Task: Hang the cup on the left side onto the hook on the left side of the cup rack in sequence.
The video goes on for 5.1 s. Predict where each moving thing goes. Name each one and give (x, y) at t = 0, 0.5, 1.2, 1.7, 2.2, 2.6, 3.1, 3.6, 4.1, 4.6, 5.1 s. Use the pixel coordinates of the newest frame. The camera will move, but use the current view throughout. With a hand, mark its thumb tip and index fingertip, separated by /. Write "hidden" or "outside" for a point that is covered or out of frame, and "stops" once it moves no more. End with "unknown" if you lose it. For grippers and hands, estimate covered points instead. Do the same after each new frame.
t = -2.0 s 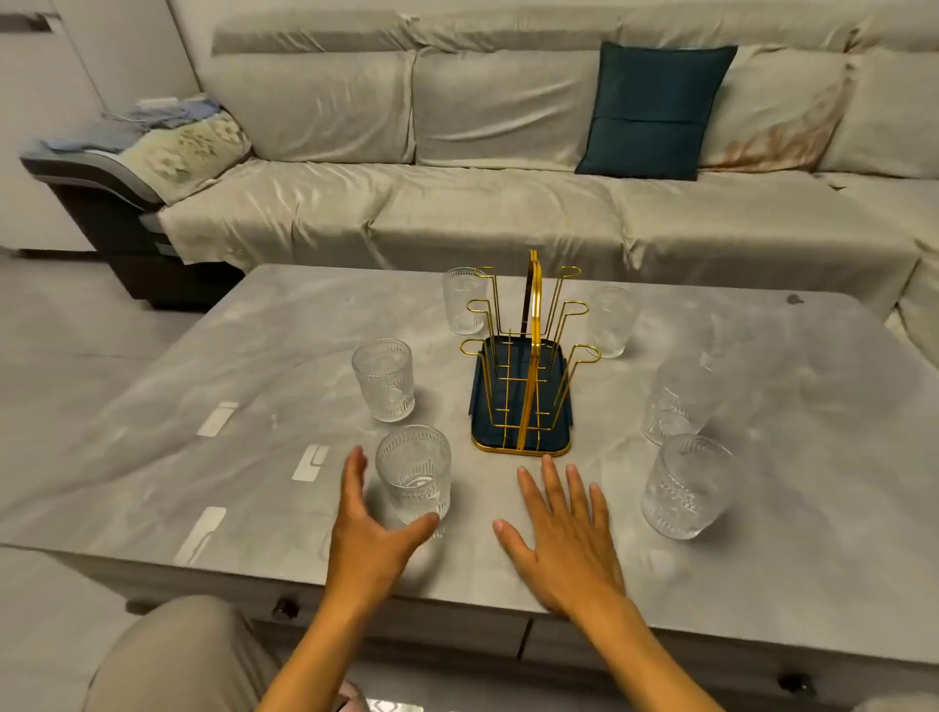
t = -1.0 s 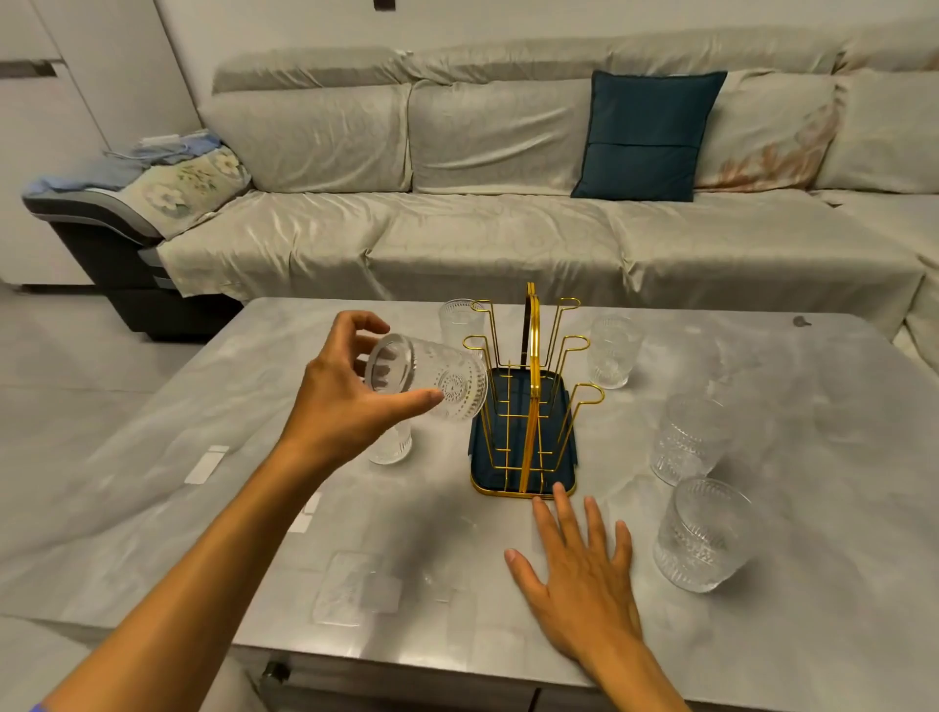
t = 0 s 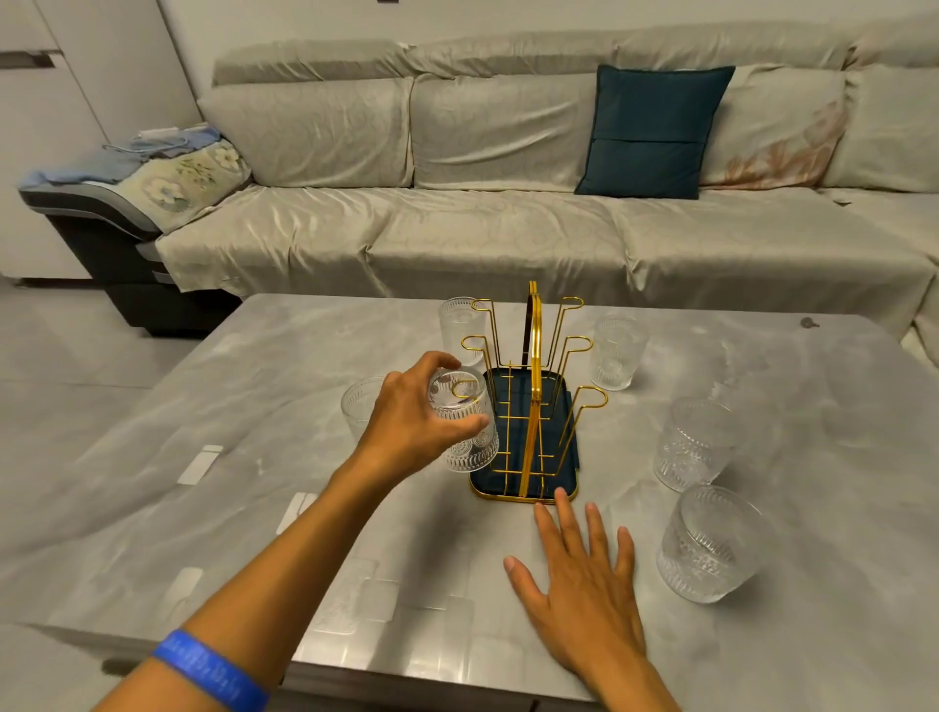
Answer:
clear ribbed glass cup: (364, 410) (364, 410) (359, 345) (455, 294) (476, 344) (478, 358) (467, 360) stops
clear ribbed glass cup: (462, 329) (462, 329) (462, 329) (462, 329) (462, 329) (462, 329) (462, 329) (462, 314) (436, 299) (455, 265) (475, 293)
left hand: (489, 416)/(458, 361) (380, 458)/(327, 415) (388, 372)/(337, 323) (484, 309)/(447, 263) (492, 348)/(469, 301) (494, 358)/(476, 316) (470, 317)/(453, 309) (457, 331)/(449, 327) (446, 322)/(420, 303) (462, 277)/(439, 232) (482, 305)/(468, 258)
right hand: (512, 558)/(542, 494) (509, 560)/(543, 496) (508, 559)/(543, 495) (507, 558)/(540, 492) (509, 559)/(536, 492) (507, 558)/(536, 492) (504, 557)/(534, 489) (500, 547)/(537, 506) (499, 545)/(532, 524) (505, 535)/(535, 521) (507, 537)/(539, 542)

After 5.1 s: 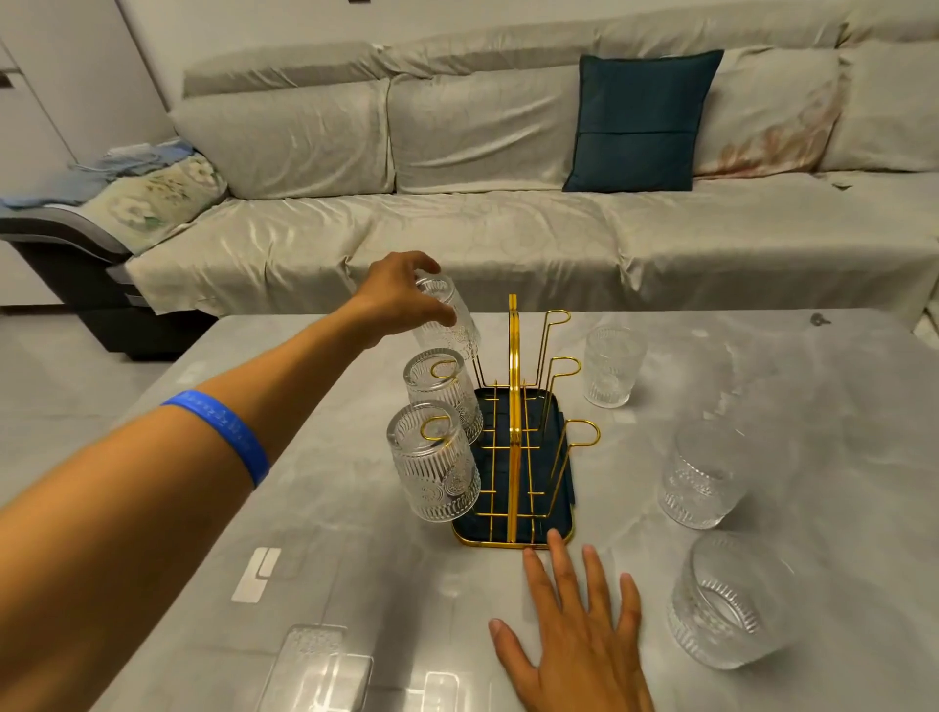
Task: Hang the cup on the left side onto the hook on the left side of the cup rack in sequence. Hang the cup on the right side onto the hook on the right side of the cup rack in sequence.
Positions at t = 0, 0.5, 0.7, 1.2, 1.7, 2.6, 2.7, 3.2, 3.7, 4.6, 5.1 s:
clear ribbed glass cup: (443, 314) (459, 342) (461, 344) (452, 340) stops
clear ribbed glass cup: (732, 600) (732, 600) (732, 600) (732, 600) (732, 600) (699, 470) (676, 447) (592, 443) (587, 463) stops
clear ribbed glass cup: (706, 474) (706, 474) (706, 474) (706, 474) (706, 474) (706, 474) (706, 474) (706, 474) (704, 471) (700, 464) (664, 304)
left hand: (455, 325)/(438, 272) (467, 349)/(451, 301) (468, 348)/(452, 304) (417, 547)/(411, 516) (513, 624)/(483, 540) (513, 624)/(476, 538) (513, 623)/(477, 538) (514, 623)/(476, 536) (515, 622)/(479, 537) (515, 620)/(485, 541) (515, 622)/(473, 536)
right hand: (492, 598)/(532, 592) (491, 595)/(528, 600) (486, 600)/(524, 605) (498, 622)/(532, 540) (598, 710)/(584, 674) (685, 512)/(753, 432) (665, 457)/(738, 392) (554, 451)/(591, 391) (560, 465)/(593, 408) (670, 488)/(712, 443) (638, 286)/(714, 236)

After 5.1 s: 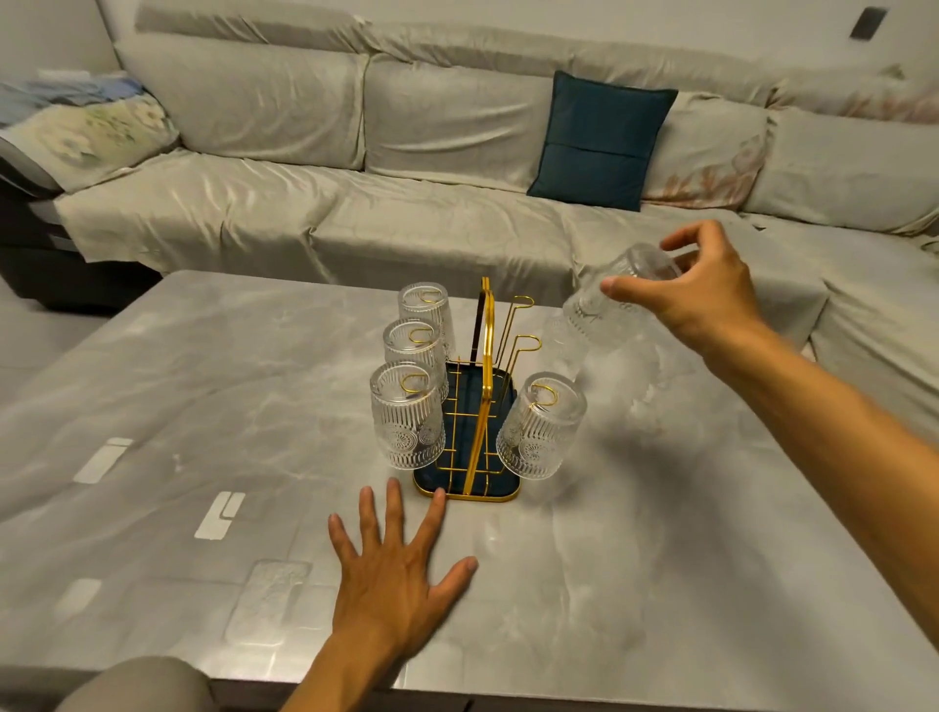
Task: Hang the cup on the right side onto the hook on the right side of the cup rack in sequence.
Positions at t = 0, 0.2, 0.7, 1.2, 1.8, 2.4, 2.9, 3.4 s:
clear ribbed glass cup: (618, 295) (576, 308) (539, 341) (528, 363) stops
clear ribbed glass cup: (560, 348) (560, 348) (560, 348) (560, 348) (560, 348) (573, 341) (583, 256) (535, 287)
right hand: (601, 275)/(661, 244) (551, 295)/(599, 268) (516, 336)/(546, 301) (510, 365)/(529, 325) (586, 372)/(623, 353) (554, 358)/(579, 340) (570, 240)/(615, 223) (516, 276)/(544, 257)

